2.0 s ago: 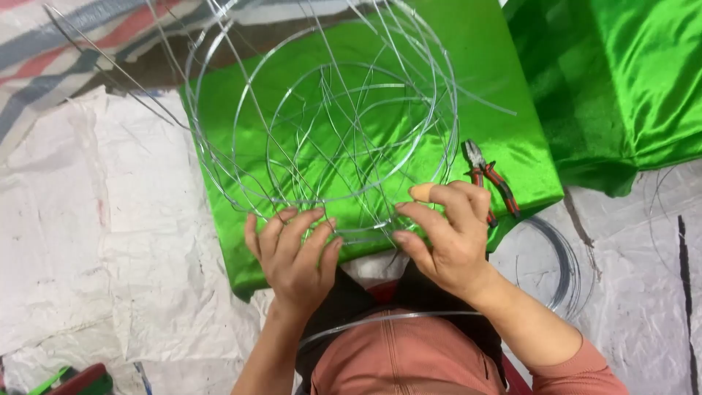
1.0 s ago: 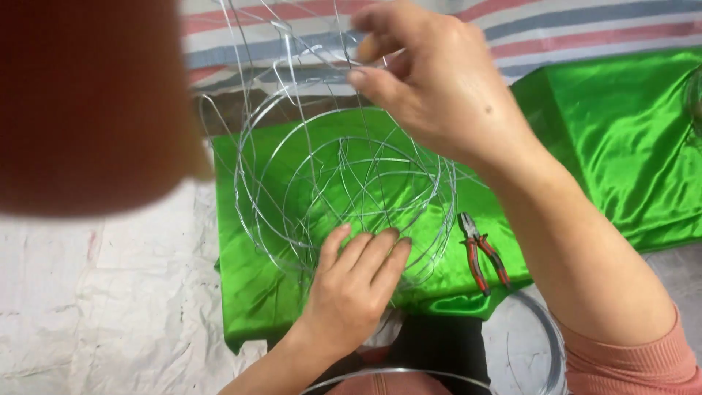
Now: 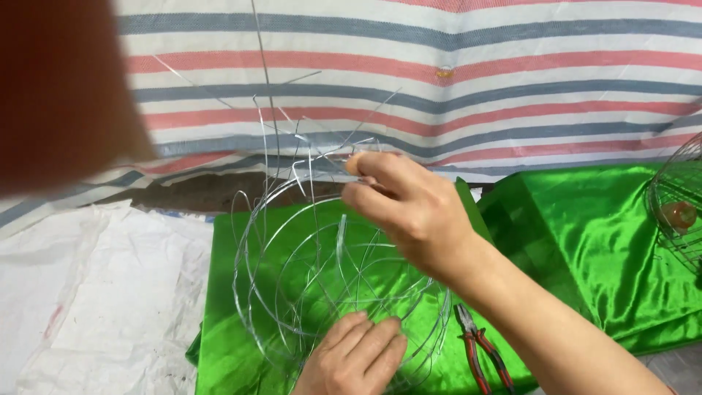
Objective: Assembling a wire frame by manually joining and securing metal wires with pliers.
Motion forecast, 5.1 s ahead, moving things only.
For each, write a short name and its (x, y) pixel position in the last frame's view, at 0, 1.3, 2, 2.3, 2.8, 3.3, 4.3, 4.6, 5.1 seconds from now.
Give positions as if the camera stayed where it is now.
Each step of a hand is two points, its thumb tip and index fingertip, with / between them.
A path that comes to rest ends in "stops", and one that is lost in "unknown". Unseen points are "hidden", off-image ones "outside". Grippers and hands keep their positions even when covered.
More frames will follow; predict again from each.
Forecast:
round silver wire frame: (342, 261) (363, 271) (363, 268) (362, 267) (361, 267) (365, 266) (362, 263) (367, 265) (373, 269)
left hand: (396, 341)/(401, 341) (403, 345)/(408, 335) (376, 346)/(390, 341) (379, 347)/(392, 334) (385, 334)/(403, 312) (380, 325)/(394, 297) (389, 308)/(398, 306) (389, 316)/(401, 311) (372, 322)/(413, 274)
right hand: (360, 181)/(355, 193) (380, 271)/(362, 282) (416, 336)/(389, 302) (401, 325)/(391, 324) (414, 349)/(410, 339) (415, 334)/(405, 307) (415, 330)/(426, 335) (418, 360)/(428, 361) (385, 355)/(400, 353)

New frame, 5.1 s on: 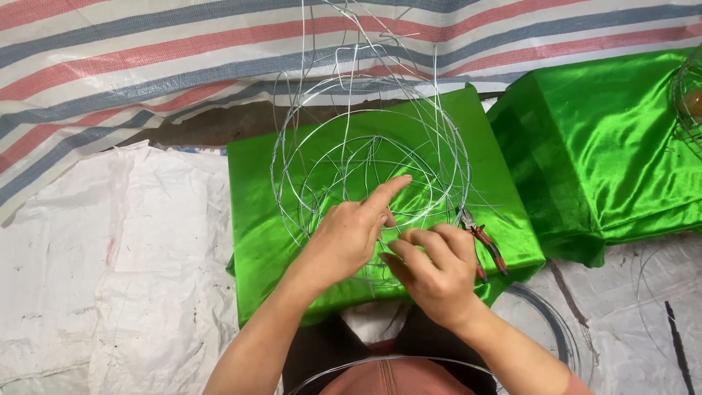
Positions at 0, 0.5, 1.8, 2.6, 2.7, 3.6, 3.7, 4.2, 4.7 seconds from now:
round silver wire frame: (370, 176) (366, 175) (371, 184) (368, 186) (366, 187) stops
left hand: (371, 222)/(407, 177) (366, 219)/(402, 201) (395, 242)/(400, 225) (393, 228)/(390, 220) (392, 228)/(390, 217) (382, 231)/(398, 202) (364, 217)/(389, 188) (444, 177)/(446, 211) (378, 248)/(393, 199)
right hand: (384, 247)/(396, 244) (392, 271)/(401, 272) unknown

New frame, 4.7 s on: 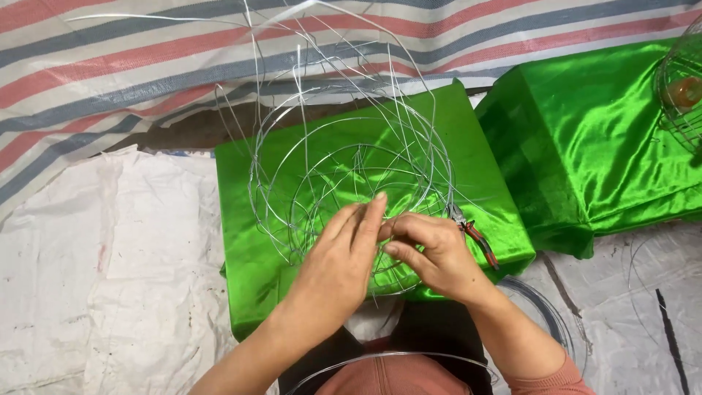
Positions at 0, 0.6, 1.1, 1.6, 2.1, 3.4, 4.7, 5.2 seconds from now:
red and black pliers: (472, 234) (472, 234) (472, 234) (472, 234) (472, 234) (442, 332) (424, 276) (428, 275)
left hand: (369, 246)/(382, 198) (372, 245)/(378, 191) (375, 241)/(377, 185) (370, 235)/(372, 184) (365, 267)/(371, 255) (369, 276)/(365, 264) stops
right hand: (382, 250)/(383, 237) (374, 224)/(383, 228) (381, 222)/(373, 209) (367, 286)/(380, 257) (405, 278)/(402, 261) (460, 378)/(455, 361) (438, 294)/(431, 267) (445, 294)/(440, 274)

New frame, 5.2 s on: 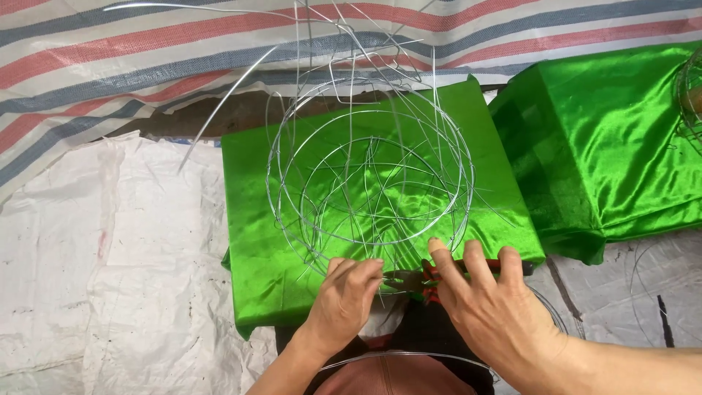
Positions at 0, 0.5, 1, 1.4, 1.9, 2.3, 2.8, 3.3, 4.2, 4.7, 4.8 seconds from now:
red and black pliers: (439, 281) (436, 278) (526, 194) (477, 194) (483, 200) stops
left hand: (375, 278)/(379, 268) (382, 274)/(380, 259) (395, 264)/(387, 249) (394, 263)/(386, 257) (393, 267)/(394, 267) (388, 260)/(400, 257) (381, 227)/(385, 224) (387, 234)/(379, 231) (384, 233)/(376, 236) (386, 239)/(377, 239) (388, 237)/(379, 236)
right hand: (454, 300)/(450, 279) (454, 296)/(462, 285) (523, 221)/(528, 202) (474, 215)/(482, 201) (390, 230)/(399, 197) (394, 230)/(398, 233) (383, 216)/(389, 216) (379, 208)/(390, 209) (404, 220)/(383, 211) (393, 227)/(395, 233) (397, 225)/(401, 232)

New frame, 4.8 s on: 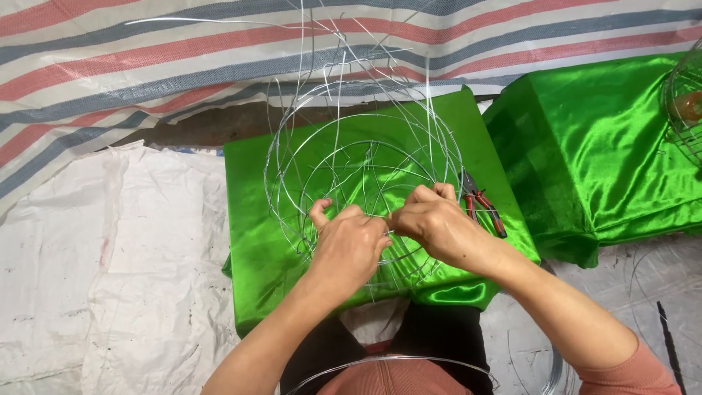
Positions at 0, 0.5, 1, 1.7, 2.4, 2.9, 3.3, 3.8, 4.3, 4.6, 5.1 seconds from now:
round silver wire frame: (363, 179) (362, 183) (361, 182) (374, 183) (376, 183) (381, 183) (382, 179) (376, 177) (381, 179) stops
left hand: (386, 238)/(378, 237) (386, 232)/(385, 222) (391, 233)/(390, 223) (396, 231)/(399, 221) (392, 238)/(401, 219) (391, 236)/(402, 208) (393, 225)/(404, 201) (395, 226)/(390, 199) (396, 211)/(389, 209) (386, 209)/(384, 204) (402, 216)/(389, 220)
right hand: (394, 225)/(398, 232) (397, 234)/(393, 222) (392, 235)/(398, 241) (408, 239)/(401, 238) (424, 228)/(428, 244) (422, 248)/(415, 241) (386, 334)/(373, 260) (419, 387)/(401, 357) (381, 282)/(373, 260) (370, 200)/(346, 190) (383, 113)/(364, 109)

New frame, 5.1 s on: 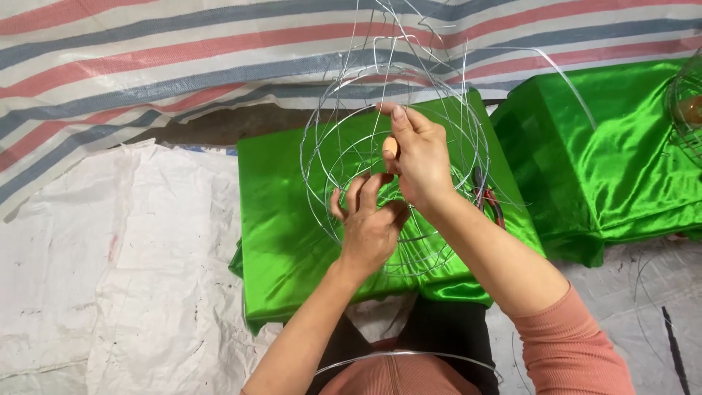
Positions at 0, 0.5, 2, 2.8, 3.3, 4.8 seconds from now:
red and black pliers: (486, 197) (486, 197) (515, 276) (409, 262) (409, 263) (410, 274)
left hand: (412, 209)/(399, 213) (422, 211)/(407, 220) (407, 190)/(408, 195) (409, 191)/(403, 202) (408, 192)/(398, 204) (409, 196)/(403, 208)
right hand: (398, 106)/(378, 102) (384, 81)/(371, 99) (512, 318)/(503, 285) (432, 325)/(395, 269) (439, 314)/(402, 266) (418, 320)/(406, 294)

